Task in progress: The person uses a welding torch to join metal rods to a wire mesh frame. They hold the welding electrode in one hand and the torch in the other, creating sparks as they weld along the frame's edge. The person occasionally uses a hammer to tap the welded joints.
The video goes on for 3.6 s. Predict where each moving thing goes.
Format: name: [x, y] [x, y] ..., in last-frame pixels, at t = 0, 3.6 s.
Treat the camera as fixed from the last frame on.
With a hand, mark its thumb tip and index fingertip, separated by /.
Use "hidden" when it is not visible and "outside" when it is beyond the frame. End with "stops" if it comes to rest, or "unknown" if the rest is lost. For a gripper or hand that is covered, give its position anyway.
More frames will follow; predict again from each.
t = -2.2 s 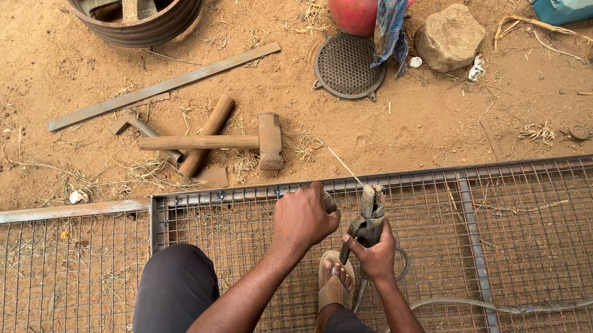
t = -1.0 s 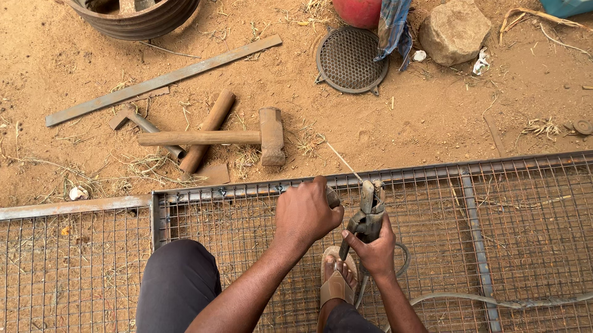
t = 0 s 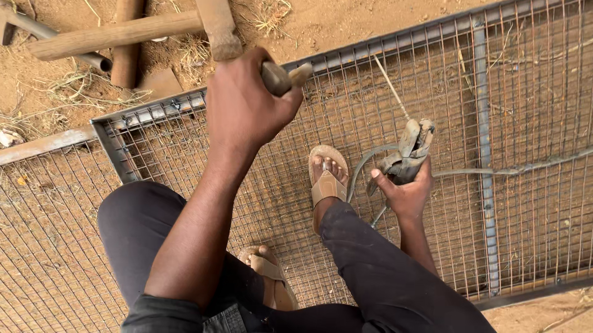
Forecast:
welding electrode holder with rod: [408, 157] [346, 140]
left hand: [303, 72]/[271, 81] [369, 8]/[343, 18]
right hand: [376, 170]/[409, 146] [333, 159]/[358, 139]

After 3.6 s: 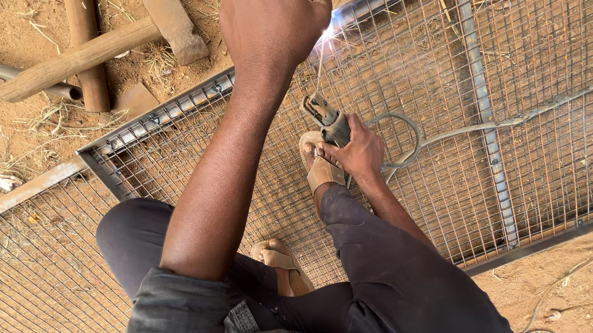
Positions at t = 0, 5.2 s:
welding electrode holder with rod: [332, 123] [463, 145]
right hand: [321, 145]/[344, 119] [451, 169]/[476, 144]

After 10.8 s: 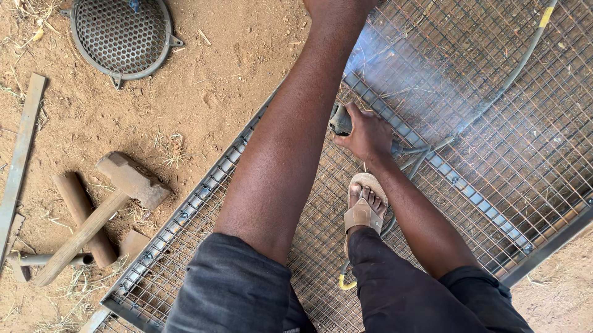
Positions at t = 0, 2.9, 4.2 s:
welding electrode holder with rod: [341, 120] [415, 167] [527, 265]
left hand: outside [335, 8]/outside outside
right hand: [335, 139]/[348, 107] [408, 194]/[422, 147] [460, 229]/[515, 265]

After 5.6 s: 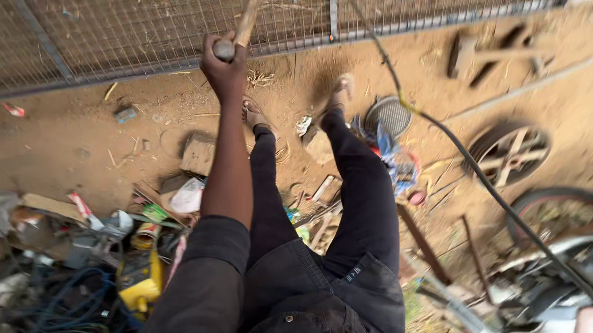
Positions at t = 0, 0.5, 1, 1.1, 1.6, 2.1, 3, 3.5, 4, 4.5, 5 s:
welding electrode holder with rod: hidden hidden [431, 196] [388, 183] [323, 115] [311, 94] [279, 79] stops
small hammer with wooden handle: [241, 32] [240, 109] [206, 143] [208, 135] [223, 74] [235, 60] [257, 48] stops
left hand: [238, 46]/[227, 44] [238, 118]/[227, 105] [200, 156]/[191, 157] [200, 150]/[190, 151] [231, 77]/[222, 73] [242, 62]/[230, 55] [260, 66]/[250, 43] [260, 65]/[250, 47] [259, 77]/[251, 60] [262, 78]/[254, 64] [265, 78]/[256, 62]
right hand: [509, 210]/[549, 210] [479, 225]/[527, 222] [413, 202]/[441, 187] [381, 190]/[399, 171] [306, 128]/[326, 110] [299, 97]/[313, 87] [267, 81]/[282, 79] stops

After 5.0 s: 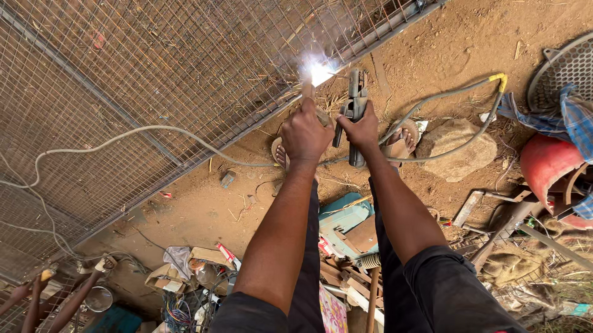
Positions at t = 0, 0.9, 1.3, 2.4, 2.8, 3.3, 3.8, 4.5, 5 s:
welding electrode holder with rod: [356, 108] [354, 105] [354, 103] [353, 104] [363, 106] [372, 123] [329, 145] [308, 134] [303, 130]
small hammer with wooden handle: [309, 93] [303, 94] [303, 96] [302, 94] [302, 94] [297, 108] [239, 152] [251, 134] [246, 129]
left hand: [326, 121]/[308, 107] [312, 120]/[293, 106] [312, 122]/[292, 107] [313, 121]/[293, 107] [316, 120]/[294, 106] [305, 138]/[288, 129] [243, 177]/[235, 180] [260, 149]/[241, 142] [251, 130]/[235, 127]
right hand: [339, 116]/[355, 106] [336, 114]/[355, 104] [336, 112]/[353, 103] [335, 113]/[352, 104] [342, 115]/[360, 105] [351, 131]/[369, 121] [315, 154]/[325, 144] [294, 146]/[309, 131] [289, 142]/[304, 127]

